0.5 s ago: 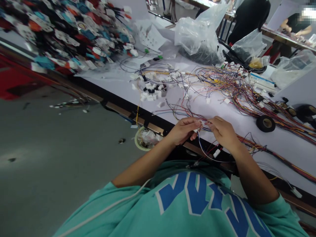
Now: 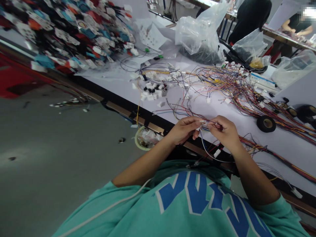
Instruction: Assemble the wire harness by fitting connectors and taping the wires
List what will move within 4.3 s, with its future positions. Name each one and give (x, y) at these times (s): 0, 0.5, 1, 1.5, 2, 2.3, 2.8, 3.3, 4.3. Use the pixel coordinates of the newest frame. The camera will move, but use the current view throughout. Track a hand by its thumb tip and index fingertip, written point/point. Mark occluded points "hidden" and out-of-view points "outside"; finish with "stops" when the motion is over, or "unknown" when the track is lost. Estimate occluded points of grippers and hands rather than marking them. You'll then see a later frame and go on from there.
right hand: (209, 125)/(208, 128) (210, 128)/(209, 131) (208, 128)/(207, 132) (206, 130)/(204, 133) (206, 127)/(204, 130) (210, 123)/(203, 123) (214, 121)/(208, 117) (210, 124)/(205, 125) (209, 129)/(205, 133)

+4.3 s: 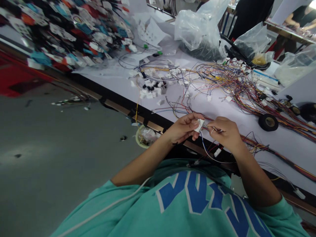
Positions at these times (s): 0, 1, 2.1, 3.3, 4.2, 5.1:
right hand: (210, 128)/(206, 132) (209, 126)/(207, 131) (207, 127)/(207, 133) (208, 125)/(203, 125) (208, 126)/(208, 132) (208, 126)/(206, 131)

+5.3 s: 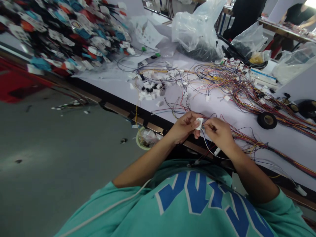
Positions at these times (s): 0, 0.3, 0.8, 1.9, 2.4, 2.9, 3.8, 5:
white multi-pin connector: (199, 124) (199, 124) (198, 120) (188, 132) (180, 156) stops
multicolored wire harness: (219, 131) (219, 131) (219, 130) (221, 134) (216, 126) (213, 124) (218, 126) (216, 124)
left hand: (202, 123)/(202, 119) (201, 123)/(201, 120) (200, 119)/(199, 116) (209, 131)/(210, 121) (195, 114)/(197, 110) (187, 102)/(191, 100) (188, 98)/(189, 98) (186, 97)/(187, 97)
right hand: (207, 126)/(206, 132) (206, 127)/(206, 132) (209, 121)/(206, 124) (217, 139)/(212, 137) (212, 125)/(211, 117) (210, 124)/(208, 119) (221, 118)/(216, 118) (220, 116)/(218, 119)

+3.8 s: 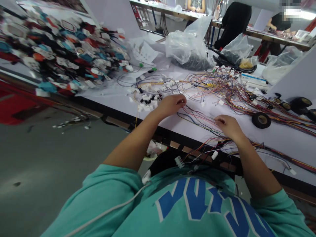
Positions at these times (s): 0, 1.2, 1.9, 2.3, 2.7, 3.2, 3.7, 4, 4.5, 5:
left hand: (183, 105)/(185, 106) (182, 105)/(182, 105) (181, 107)/(181, 106) (181, 107)/(181, 106) (180, 107)/(181, 107) (180, 108)/(181, 106) (183, 111)/(187, 108) (188, 112)/(190, 111) (187, 113)/(186, 116) (184, 112)/(184, 112)
right hand: (217, 122)/(212, 122) (215, 120)/(214, 123) (215, 120)/(211, 121) (211, 123)/(206, 122) (209, 122)/(206, 122) (216, 117)/(215, 120) (219, 115)/(219, 119) (217, 116)/(218, 121) (228, 111)/(233, 117) (234, 115)/(238, 118)

